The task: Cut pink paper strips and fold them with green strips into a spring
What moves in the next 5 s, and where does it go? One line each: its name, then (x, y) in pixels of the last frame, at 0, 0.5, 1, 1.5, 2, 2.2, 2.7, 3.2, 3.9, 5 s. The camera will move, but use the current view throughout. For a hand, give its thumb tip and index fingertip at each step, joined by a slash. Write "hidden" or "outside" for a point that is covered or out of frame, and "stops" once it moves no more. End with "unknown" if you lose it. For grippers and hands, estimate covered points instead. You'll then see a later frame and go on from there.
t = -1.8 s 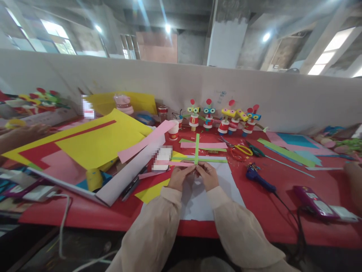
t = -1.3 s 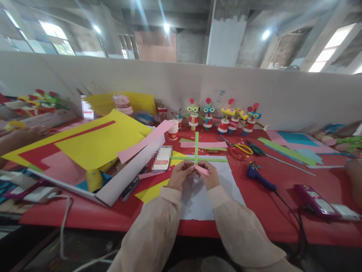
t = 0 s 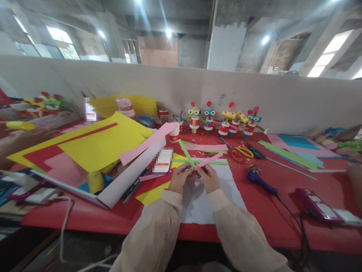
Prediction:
left hand: (196, 167)/(195, 168) (196, 167)/(194, 172) (197, 168)/(194, 172) (197, 168)/(197, 167) (196, 168)/(194, 169) (194, 168)/(193, 168) (197, 169)/(194, 169) (194, 168)/(190, 167) (200, 174)/(196, 169) (195, 169)/(189, 170)
right hand: (197, 167)/(196, 168) (197, 168)/(196, 170) (197, 167)/(197, 170) (198, 166)/(197, 169) (197, 166)/(197, 167) (194, 169)/(195, 166) (196, 170)/(195, 170) (192, 173)/(193, 169) (200, 165)/(198, 169) (193, 172)/(195, 170)

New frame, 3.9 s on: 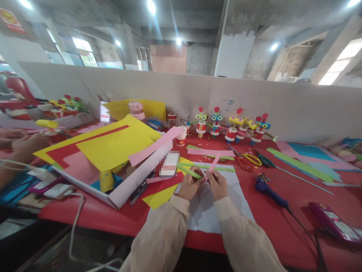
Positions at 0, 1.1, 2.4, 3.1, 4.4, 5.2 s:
left hand: (206, 180)/(202, 175) (201, 175)/(195, 176) (201, 174)/(197, 174) (202, 174)/(199, 172) stops
right hand: (207, 171)/(204, 175) (199, 178)/(201, 176) (202, 175)/(200, 176) stops

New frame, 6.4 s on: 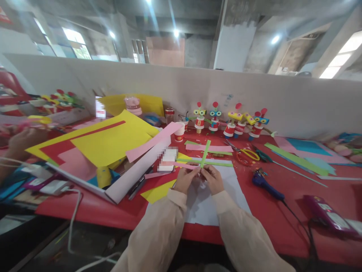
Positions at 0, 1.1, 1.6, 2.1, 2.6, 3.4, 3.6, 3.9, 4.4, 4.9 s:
left hand: (202, 168)/(200, 167) (200, 166)/(198, 173) (201, 166)/(199, 175) (205, 172)/(204, 175) (202, 168)/(202, 174) (201, 168)/(197, 177) (201, 171)/(200, 173) (201, 169)/(200, 172) stops
right hand: (201, 169)/(201, 172) (199, 170)/(202, 167) (200, 170)/(202, 169) (204, 167)/(205, 173) (212, 164)/(209, 162) (201, 168)/(200, 168) (203, 167)/(201, 167) (202, 168)/(200, 169) (200, 171)/(197, 168) (200, 168)/(197, 169)

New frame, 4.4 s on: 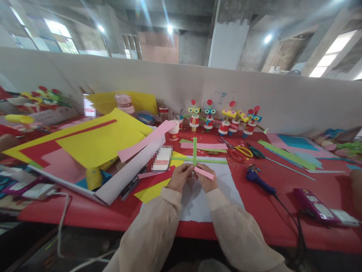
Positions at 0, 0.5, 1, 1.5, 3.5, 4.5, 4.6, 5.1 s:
left hand: (196, 166)/(195, 170) (194, 165)/(192, 169) (194, 166)/(192, 163) (195, 167)/(193, 165) (194, 167)/(191, 164) stops

